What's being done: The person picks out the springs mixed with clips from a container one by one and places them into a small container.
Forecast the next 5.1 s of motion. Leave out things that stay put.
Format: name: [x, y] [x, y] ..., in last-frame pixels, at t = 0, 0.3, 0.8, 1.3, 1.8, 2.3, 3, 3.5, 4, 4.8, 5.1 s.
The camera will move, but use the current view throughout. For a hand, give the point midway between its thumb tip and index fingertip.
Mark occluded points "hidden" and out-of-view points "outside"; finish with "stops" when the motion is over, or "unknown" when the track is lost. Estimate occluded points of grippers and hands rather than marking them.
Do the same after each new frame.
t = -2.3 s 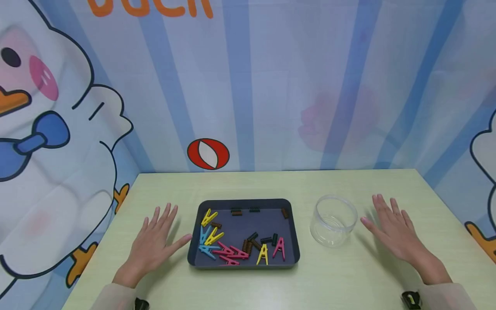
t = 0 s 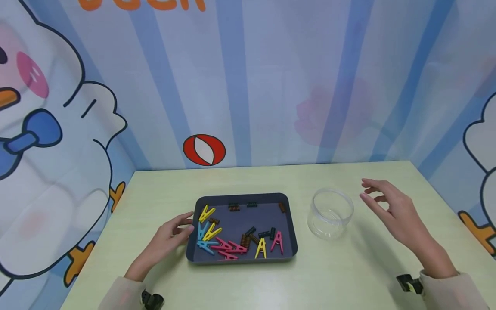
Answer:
right hand: [352, 186] [348, 186] [334, 189] [320, 191] [299, 200] [279, 207] [265, 216] [262, 221] [260, 223] stops

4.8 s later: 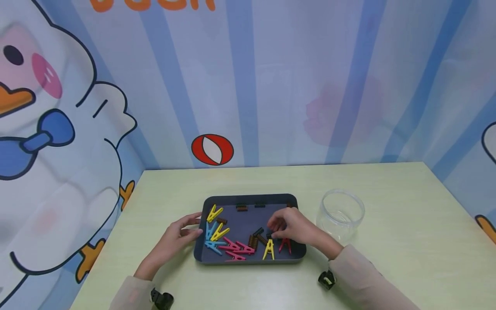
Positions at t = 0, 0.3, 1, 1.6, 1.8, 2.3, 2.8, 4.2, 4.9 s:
small black spring: [271, 235] [272, 234] [272, 233] [271, 231] [271, 230] [272, 227] [272, 226] [283, 219] [295, 213]
right hand: [268, 226] [268, 227] [268, 227] [268, 225] [268, 224] [268, 222] [269, 222] [279, 216] [290, 211]

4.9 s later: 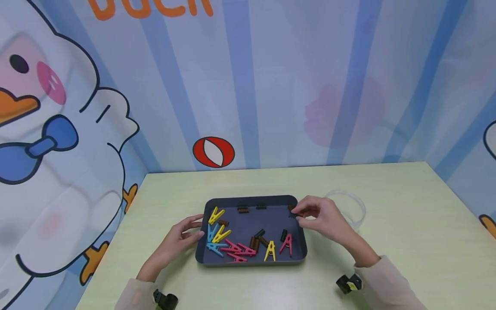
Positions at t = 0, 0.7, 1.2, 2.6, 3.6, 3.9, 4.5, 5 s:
small black spring: [295, 214] [313, 208] [326, 205] [339, 200] [342, 228] stops
right hand: [291, 212] [308, 205] [319, 202] [333, 200] [334, 198] [335, 197] [332, 195] [323, 194]

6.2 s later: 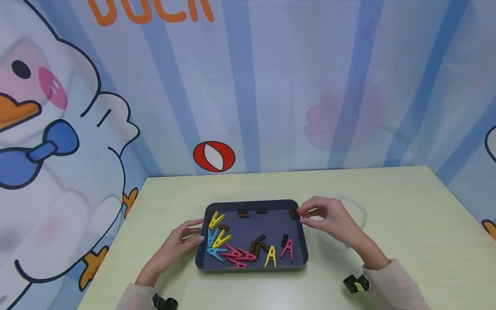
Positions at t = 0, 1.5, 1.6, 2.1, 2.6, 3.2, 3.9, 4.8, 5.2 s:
small black spring: [284, 240] [284, 240] [284, 240] [284, 240] [284, 239] [283, 235] [280, 231] stops
right hand: [295, 213] [278, 225] [279, 225] [278, 228] [278, 228] [278, 229] [276, 226] [275, 223] unknown

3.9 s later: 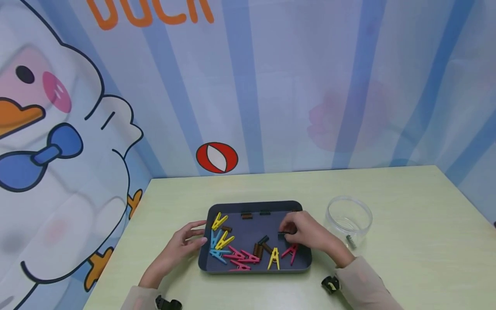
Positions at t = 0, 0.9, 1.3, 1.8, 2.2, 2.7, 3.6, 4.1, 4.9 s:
small black spring: [283, 232] [282, 230] [283, 229] [284, 229] [285, 228] [286, 224] [289, 220] [292, 217] [301, 209]

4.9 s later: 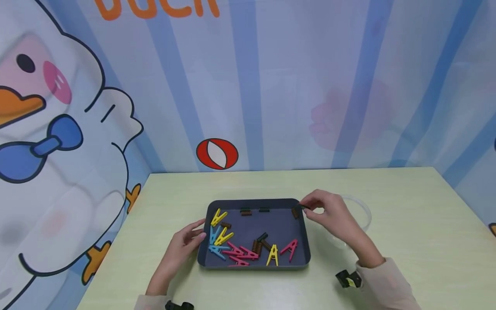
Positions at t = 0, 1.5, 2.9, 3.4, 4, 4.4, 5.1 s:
small black spring: [301, 207] [336, 201] hidden hidden hidden hidden hidden
right hand: [298, 204] [330, 198] [319, 198] [306, 201] [295, 206] [286, 209] [279, 210]

